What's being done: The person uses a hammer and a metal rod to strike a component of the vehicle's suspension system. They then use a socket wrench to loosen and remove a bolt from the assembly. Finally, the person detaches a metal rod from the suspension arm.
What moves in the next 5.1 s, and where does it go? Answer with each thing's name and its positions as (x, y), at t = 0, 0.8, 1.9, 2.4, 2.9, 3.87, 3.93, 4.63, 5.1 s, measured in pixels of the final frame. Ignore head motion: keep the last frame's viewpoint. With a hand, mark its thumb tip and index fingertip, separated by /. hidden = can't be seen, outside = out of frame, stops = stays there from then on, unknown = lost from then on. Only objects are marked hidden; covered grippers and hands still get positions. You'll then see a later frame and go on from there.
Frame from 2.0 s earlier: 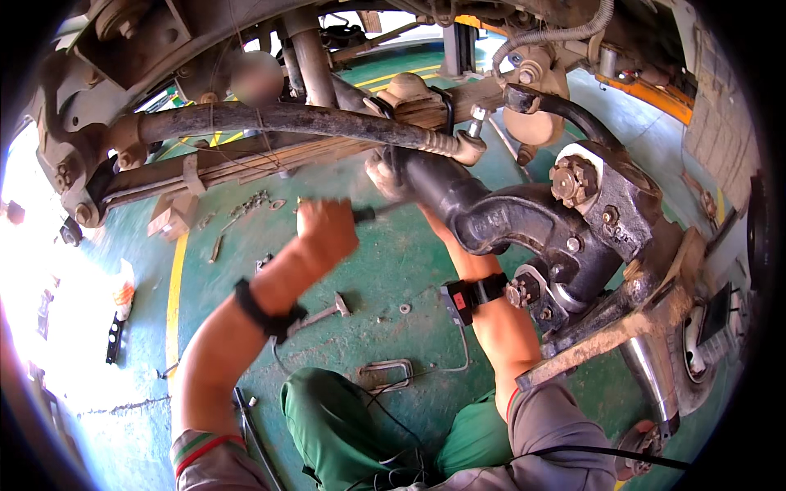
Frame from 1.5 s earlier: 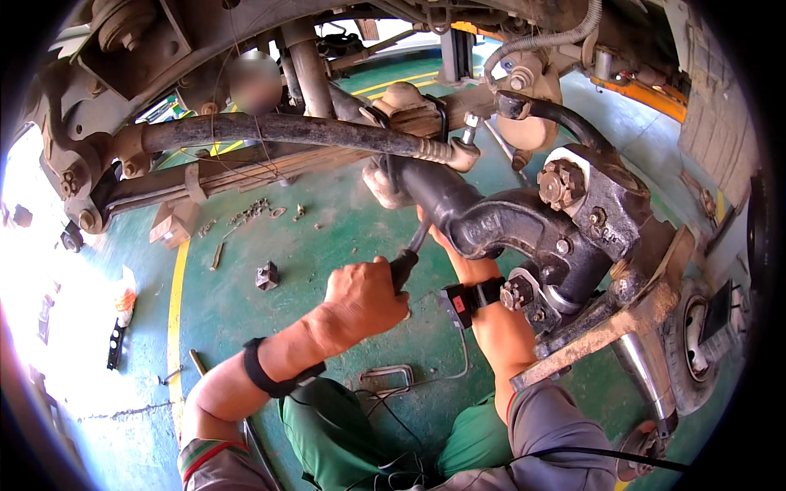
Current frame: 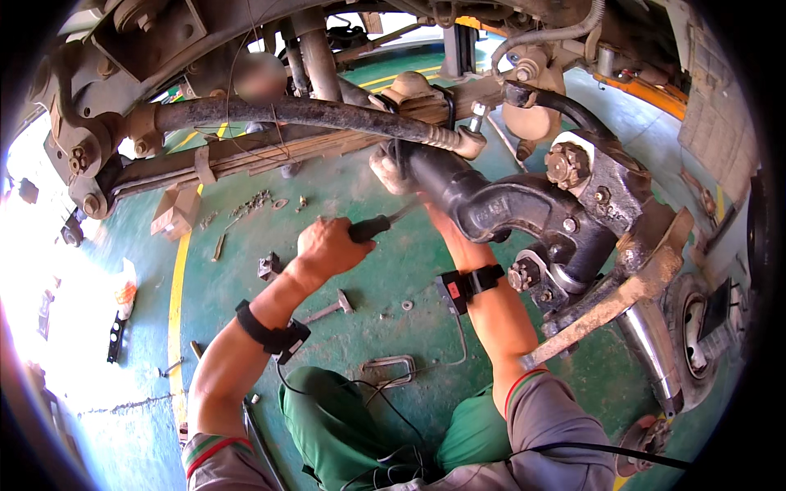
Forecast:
ratchet socket wrench with black grip: (383, 222) (369, 185) (392, 220) (383, 215) (377, 200) (381, 208) (378, 212) (367, 182) (404, 235)
left hand: (374, 245)/(350, 238) (341, 191)/(341, 182) (385, 243)/(359, 241) (353, 223)/(345, 207) (359, 225)/(339, 212) (356, 226)/(348, 211) (354, 232)/(343, 220) (344, 195)/(343, 179) (392, 278)/(372, 265)
right hand: (425, 183)/(432, 164) (421, 173)/(434, 155) (425, 176)/(427, 162) (428, 205)/(429, 193) (431, 232)/(430, 220) (456, 243)/(451, 233) (450, 243)/(444, 233) (436, 195)/(425, 188) (469, 182)/(453, 177)

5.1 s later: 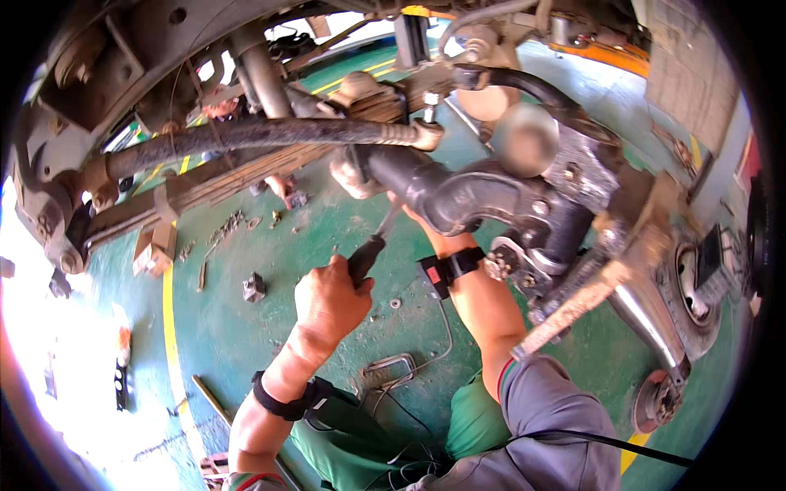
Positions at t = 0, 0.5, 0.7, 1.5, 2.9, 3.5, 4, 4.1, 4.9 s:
ratchet socket wrench with black grip: (375, 242) (323, 213) (380, 265) (398, 285) (419, 311) (395, 326) stops
left hand: (370, 285)/(348, 275) (317, 227)/(310, 218) (409, 293)/(378, 292) (423, 286)/(414, 301) (419, 329)/(417, 332) (408, 262)/(400, 273) (308, 200)/(300, 176) (297, 197)/(290, 157) (326, 146)/(332, 101)
right hand: (434, 175)/(417, 172) (400, 136)/(378, 136) (438, 153)/(415, 151) (436, 235)/(440, 244) (454, 156)/(430, 146) (464, 181)/(439, 175) (466, 205)/(444, 199) (465, 213)/(444, 208) (453, 221)/(433, 216)

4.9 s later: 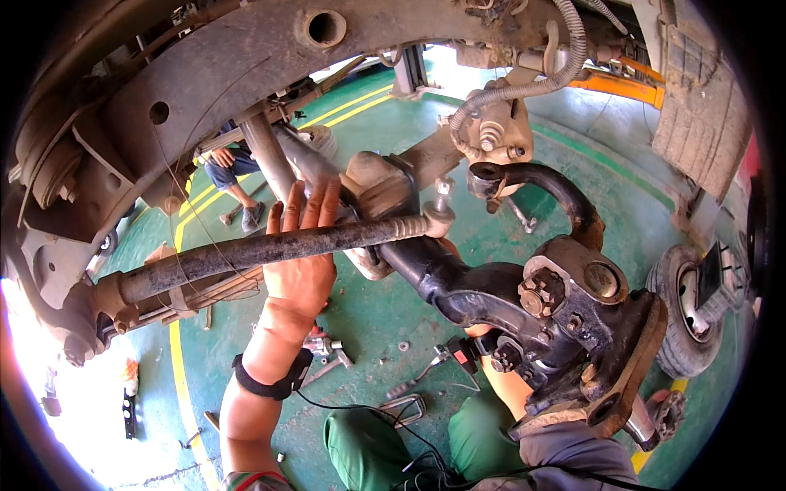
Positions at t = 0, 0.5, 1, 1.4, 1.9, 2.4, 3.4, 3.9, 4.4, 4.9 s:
steering knuckle with shiny spindle: (596, 356) (596, 356) (596, 356) (596, 356) (596, 356) (596, 356) (596, 356) (596, 356) (596, 356) (616, 366)
left hand: (330, 230)/(332, 186) (327, 230)/(335, 189) (334, 229)/(335, 189) (341, 229)/(335, 189) (331, 232)/(335, 189) (353, 266)/(363, 252) (362, 235)/(367, 229) (362, 269)/(370, 255) stops
right hand: (455, 277)/(436, 271) (385, 279)/(374, 264) (385, 271)/(374, 261) (388, 269)/(376, 263) (389, 281)/(382, 288) (436, 266)/(429, 239) (416, 259)/(421, 235) (425, 269)/(425, 246) (594, 353)/(585, 332) (695, 388)/(697, 342)

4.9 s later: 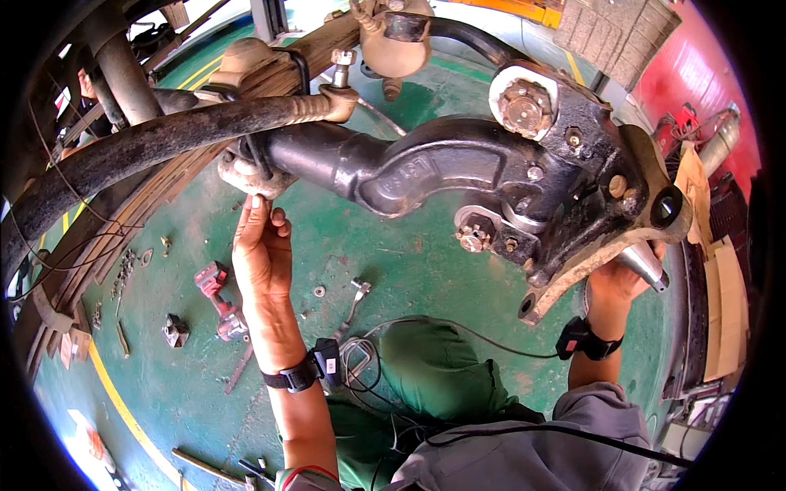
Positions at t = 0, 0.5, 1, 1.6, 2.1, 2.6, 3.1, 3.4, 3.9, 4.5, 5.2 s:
steering knuckle with shiny spindle: (602, 215) (579, 220) (589, 226) (598, 223) (602, 216) (618, 208) (615, 217) (617, 221) (560, 196) (533, 206) (530, 192)
left hand: (257, 200)/(263, 187) (257, 198)/(262, 185) (257, 196)/(262, 183) (256, 197)/(262, 186) (248, 198)/(257, 184) (246, 204)/(254, 193) (243, 200)/(251, 183) (245, 196)/(254, 181) (234, 219)/(243, 204) (693, 176)/(554, 127) (586, 155)/(573, 196)
right hand: (665, 242)/(651, 201) (622, 269)/(638, 236) (612, 256)/(632, 244) (609, 251)/(636, 242) (605, 245)/(635, 232) (594, 255)/(629, 234) (598, 247)/(629, 234) (599, 237)/(631, 229) (588, 275)/(613, 235) (600, 313)/(594, 232) (604, 300)/(575, 291)

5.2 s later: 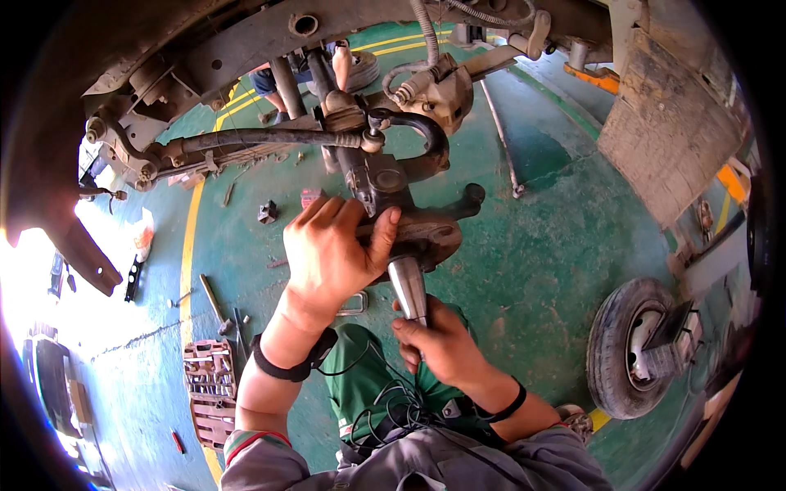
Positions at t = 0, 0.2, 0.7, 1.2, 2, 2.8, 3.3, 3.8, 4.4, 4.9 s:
steering knuckle with shiny spindle: (403, 231) (406, 229) (419, 226) (425, 236) (398, 228) (422, 199) (411, 186) (413, 180) (417, 183) (426, 225)
left hand: (388, 214)/(360, 224) (405, 237)/(365, 228) (404, 237)/(369, 228) (406, 212)/(371, 229) (391, 234)/(352, 229) (435, 221)/(397, 242) (406, 208)/(393, 226) (408, 206)/(389, 228) (397, 204)/(380, 228) (382, 204)/(370, 229)
right hand: (397, 323)/(397, 308) (404, 309)/(403, 315) (405, 321)/(419, 322) (402, 314)/(414, 317) (377, 316)/(396, 323) (436, 301)/(445, 293) (422, 308)/(430, 301) (423, 307)/(434, 304) (417, 307)/(426, 300) (410, 312)/(420, 305)

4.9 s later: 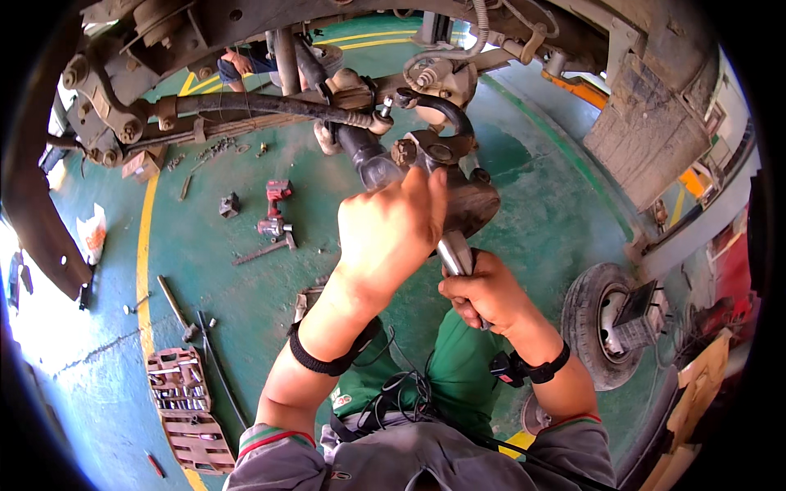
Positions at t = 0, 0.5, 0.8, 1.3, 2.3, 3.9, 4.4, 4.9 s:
steering knuckle with shiny spindle: (452, 203) (434, 205) (434, 205) (434, 203) (436, 214) (447, 207) (447, 207) (441, 195)
left hand: (430, 176)/(411, 203) (412, 178)/(397, 204) (413, 177)/(397, 206) (422, 182)/(401, 198) (76, 219)/(90, 232) unknown
right hand: (441, 291)/(449, 283) (429, 291)/(441, 289) (430, 292)/(443, 290) (435, 286)/(444, 281) (446, 272)/(452, 274) (362, 331)/(363, 322) (465, 297)/(484, 256) (459, 268)/(481, 261)

